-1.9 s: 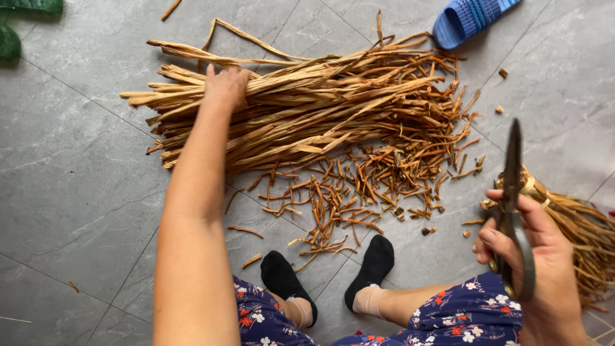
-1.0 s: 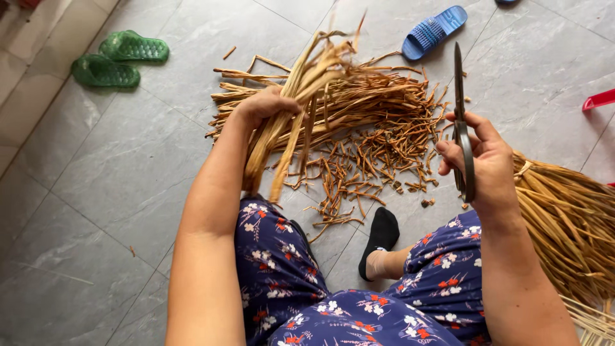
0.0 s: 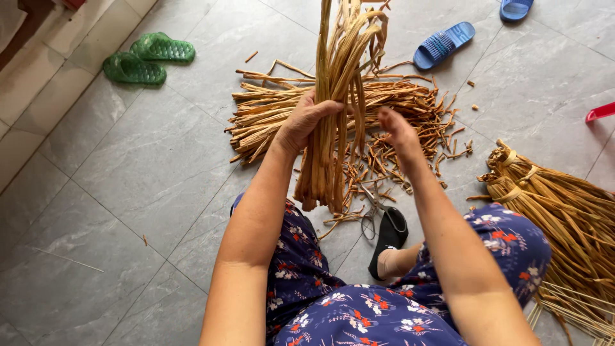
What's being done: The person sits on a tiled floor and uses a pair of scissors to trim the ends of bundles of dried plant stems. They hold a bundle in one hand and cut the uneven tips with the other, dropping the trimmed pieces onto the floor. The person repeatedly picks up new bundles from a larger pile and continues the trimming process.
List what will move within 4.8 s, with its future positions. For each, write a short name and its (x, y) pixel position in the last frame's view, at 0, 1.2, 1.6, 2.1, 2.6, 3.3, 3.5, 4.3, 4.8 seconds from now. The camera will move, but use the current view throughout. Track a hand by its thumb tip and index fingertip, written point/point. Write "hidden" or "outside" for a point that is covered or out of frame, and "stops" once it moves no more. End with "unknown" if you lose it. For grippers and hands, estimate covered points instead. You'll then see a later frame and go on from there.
handful of dried plant stems: (334, 101) (298, 103) (270, 100) (275, 98) (287, 95) (356, 117) (351, 129) (275, 161) (243, 186)
left hand: (338, 103)/(342, 88) (287, 78)/(293, 68) (242, 75)/(244, 72) (244, 81)/(250, 81) (250, 87)/(257, 85) (353, 158)/(332, 126) (349, 159)/(350, 127) (287, 162)/(287, 166) (236, 180)/(252, 195)
right hand: (392, 116)/(383, 110) (353, 117)/(351, 112) (392, 89)/(377, 92) (418, 74)/(394, 60) (324, 140)/(329, 110) (356, 106)/(351, 95) (350, 123)/(341, 111) (363, 178)/(368, 171) (385, 196)/(390, 193)

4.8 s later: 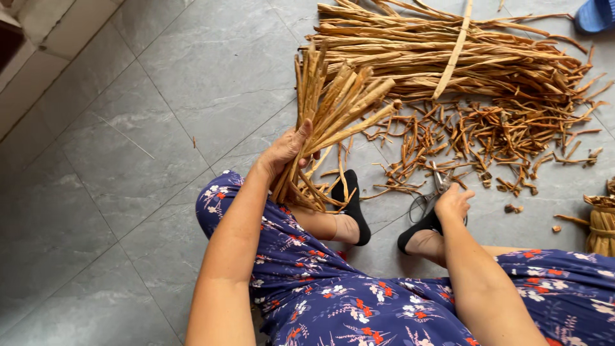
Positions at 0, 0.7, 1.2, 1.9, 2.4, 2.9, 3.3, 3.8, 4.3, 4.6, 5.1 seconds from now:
metal scissors with dark handles: (437, 188) (432, 185) (437, 134) (388, 160) (390, 162) (404, 163) (418, 154) (409, 158) (414, 159) (452, 152) (417, 163)
handful of dried plant stems: (312, 130) (326, 138) (337, 143) (341, 144) (346, 150) (342, 151) (342, 151) (344, 160) (336, 144) (327, 137) (324, 140)
left hand: (308, 121)/(317, 141) (333, 142)/(335, 147) (347, 146)/(351, 141) (354, 154)/(351, 140) (357, 160)/(355, 144) (346, 172)/(353, 145) (346, 171)/(352, 153) (348, 178)/(356, 154) (340, 150)/(343, 157) (328, 138)/(335, 148) (330, 152)/(332, 149)
right hand: (451, 186)/(457, 184) (452, 196)/(453, 188) (452, 154)/(467, 132) (419, 186)/(420, 155) (396, 195)/(409, 163) (411, 194)/(420, 166) (420, 191)/(434, 159) (409, 188)/(420, 159) (416, 187)/(425, 164) (449, 171)/(459, 156) (413, 189)/(421, 166)

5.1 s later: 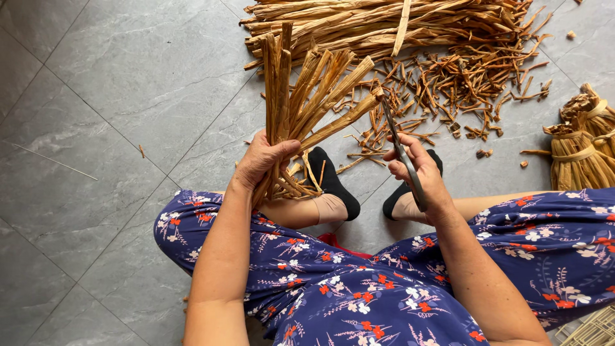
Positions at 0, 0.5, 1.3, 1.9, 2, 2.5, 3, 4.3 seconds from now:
metal scissors with dark handles: (400, 149) (398, 148) (382, 148) (382, 151) (383, 151) (404, 143) (414, 143) hidden
handful of dried plant stems: (286, 132) (282, 129) (288, 129) (291, 130) (292, 131) (287, 129) (311, 141) (430, 115)
left hand: (296, 143)/(297, 140) (287, 133)/(293, 137) (293, 133)/(298, 143) (301, 138)/(303, 144) (300, 139)/(302, 144) (296, 135)/(296, 141) (316, 168)/(318, 158) (384, 183)/(377, 159)
right hand: (389, 164)/(392, 138) (387, 166)/(390, 140) (373, 164)/(376, 137) (374, 165)/(372, 145) (374, 164)/(372, 144) (390, 153)/(390, 142) (395, 148)/(403, 116) (431, 93)/(430, 96)

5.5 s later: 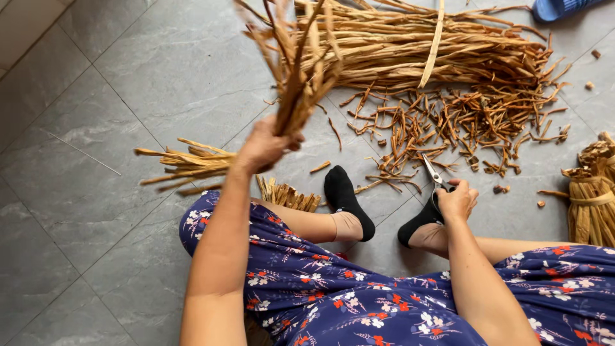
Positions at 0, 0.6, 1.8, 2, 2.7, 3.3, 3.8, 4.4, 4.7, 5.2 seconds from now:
metal scissors with dark handles: (438, 182) (434, 180) (372, 178) (391, 177) (389, 172) (406, 171) (412, 166) (404, 178) (424, 169) (418, 167)
handful of dried plant stems: (274, 130) (317, 149) (328, 159) (325, 158) (326, 158) (329, 159) (340, 166) (335, 167) stops
left hand: (302, 131)/(302, 123) (337, 156)/(340, 152) (352, 168)/(346, 169) (350, 165)/(344, 164) (346, 151)/(341, 163) (347, 157)/(345, 163) (354, 177)/(357, 173) (351, 173)/(350, 174) (348, 173)/(352, 164) (350, 179)/(355, 166)
right hand: (437, 189)/(450, 183) (437, 202)/(445, 193) (373, 200)/(381, 176) (383, 192)/(387, 171) (381, 194)/(396, 171) (396, 185)/(403, 167) (404, 182)/(409, 161) (395, 190)/(399, 173) (412, 179)/(416, 169) (407, 176)/(409, 164)

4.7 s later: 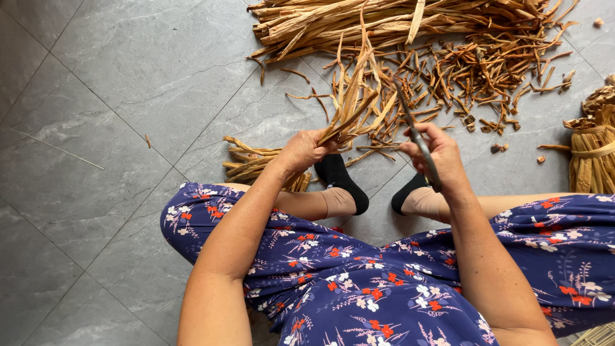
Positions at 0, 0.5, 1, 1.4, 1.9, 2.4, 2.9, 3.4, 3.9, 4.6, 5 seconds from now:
metal scissors with dark handles: (415, 134) (408, 132) (423, 130) (426, 132) (454, 108) (441, 109) (406, 119) (430, 129) (403, 128) (408, 130) (392, 143)
handful of dried plant stems: (322, 141) (324, 146) (319, 147) (320, 149) (321, 142) (316, 140) (312, 141) (305, 129) (309, 118) stops
left hand: (336, 147)/(340, 137) (340, 154)/(344, 139) (333, 154)/(344, 137) (331, 161)/(347, 139) (330, 151)/(339, 133) (336, 145)/(342, 130) (328, 149)/(336, 139) (321, 132)/(317, 136) (325, 120)/(321, 124) (318, 115)/(316, 123) (321, 119)/(320, 122)
right hand: (402, 145)/(406, 135) (397, 144)/(400, 131) (414, 145)/(413, 125) (416, 147)/(414, 129) (444, 118)/(441, 110) (429, 122)/(431, 114) (404, 128)/(397, 121) (439, 112)/(424, 112) (389, 134)/(390, 129) (398, 143)/(400, 129) (385, 159)/(380, 144)

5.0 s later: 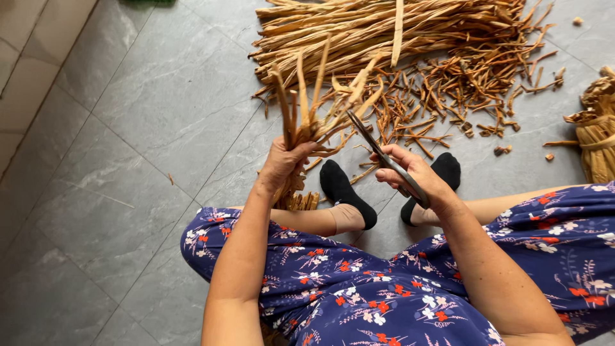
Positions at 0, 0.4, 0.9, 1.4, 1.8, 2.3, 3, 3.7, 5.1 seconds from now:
metal scissors with dark handles: (382, 158) (375, 161) (372, 157) (366, 160) (387, 155) (400, 143) (373, 159) (369, 155) (363, 162)
handful of dried plant stems: (298, 144) (307, 151) (306, 148) (312, 154) (298, 149) (282, 145) (286, 147) (290, 149) (301, 151)
left hand: (313, 144)/(313, 146) (327, 152)/(326, 154) (320, 141)/(322, 153) (329, 148)/(327, 164) (316, 145)/(314, 154) (298, 146)/(302, 134) (303, 152)/(303, 155) (308, 155)/(306, 157) (320, 158)/(317, 160)
right hand: (378, 174)/(373, 160) (365, 174)/(363, 158) (363, 177)/(370, 154) (360, 179)/(366, 157) (376, 164)/(376, 151) (390, 151)/(390, 145) (363, 175)/(363, 154) (361, 177)/(373, 150) (355, 182)/(366, 157)

